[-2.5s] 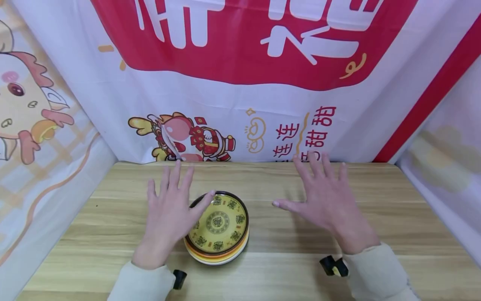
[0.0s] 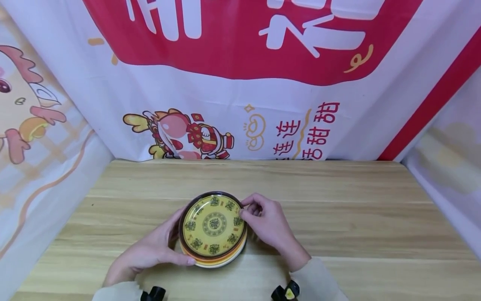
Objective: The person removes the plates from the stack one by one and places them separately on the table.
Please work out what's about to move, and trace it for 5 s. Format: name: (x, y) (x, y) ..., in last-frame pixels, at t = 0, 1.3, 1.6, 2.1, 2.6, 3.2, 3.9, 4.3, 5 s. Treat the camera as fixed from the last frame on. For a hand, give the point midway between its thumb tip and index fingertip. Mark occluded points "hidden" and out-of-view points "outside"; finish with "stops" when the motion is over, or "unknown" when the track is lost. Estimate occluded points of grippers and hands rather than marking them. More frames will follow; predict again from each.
patterned olive plate with dark rim: (213, 224) (213, 224) (215, 223) (218, 224) (224, 216) (238, 195) (253, 184) (257, 186) (257, 187)
right hand: (236, 208) (237, 208) (238, 208) (240, 207) (245, 200) (261, 189) (274, 188) (276, 191) (275, 193)

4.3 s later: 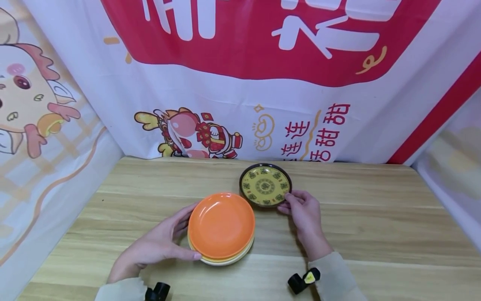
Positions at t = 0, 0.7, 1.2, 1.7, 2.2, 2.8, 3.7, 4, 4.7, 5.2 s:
right hand: (284, 191) (283, 193) (281, 193) (281, 195) (281, 193) (285, 192) (250, 205) (246, 209) stops

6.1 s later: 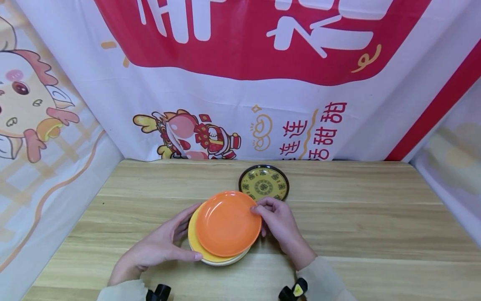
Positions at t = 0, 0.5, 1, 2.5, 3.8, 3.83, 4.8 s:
orange plate: (228, 223) (229, 223) (231, 221) (302, 231) (304, 238) stops
right hand: (248, 207) (249, 206) (251, 205) (318, 222) (321, 231) stops

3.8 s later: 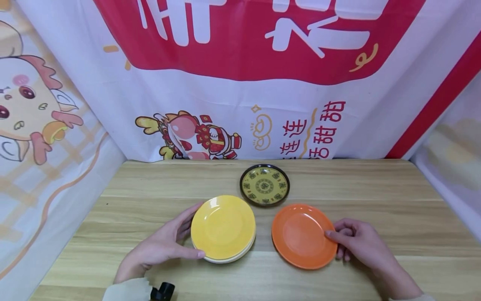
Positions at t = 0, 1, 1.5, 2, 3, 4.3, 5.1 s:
right hand: (321, 229) (323, 228) (322, 229) (322, 228) (322, 230) (257, 219) (246, 222)

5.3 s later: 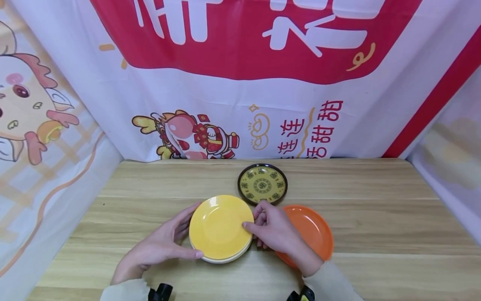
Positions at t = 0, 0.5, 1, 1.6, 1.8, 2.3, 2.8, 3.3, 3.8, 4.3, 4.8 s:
plain yellow plate: (221, 227) (222, 226) (222, 226) (222, 226) (222, 226) (223, 227) (225, 226) (228, 225) (230, 224) (232, 222) (234, 221)
right hand: (244, 221) (245, 221) (245, 221) (245, 220) (245, 220) (246, 220) (247, 218) (249, 216) (251, 213) (252, 210) (254, 208)

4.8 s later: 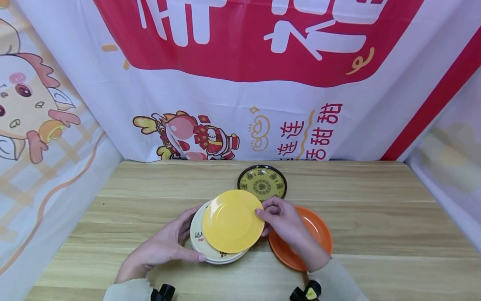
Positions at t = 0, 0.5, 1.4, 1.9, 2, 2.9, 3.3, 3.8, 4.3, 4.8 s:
plain yellow plate: (234, 222) (235, 220) (237, 217) (246, 210) (252, 208) (298, 189) (311, 184) (322, 183) stops
right hand: (253, 209) (254, 207) (257, 204) (268, 201) (273, 200) (317, 191) (327, 190) (335, 192) (338, 193) (339, 194)

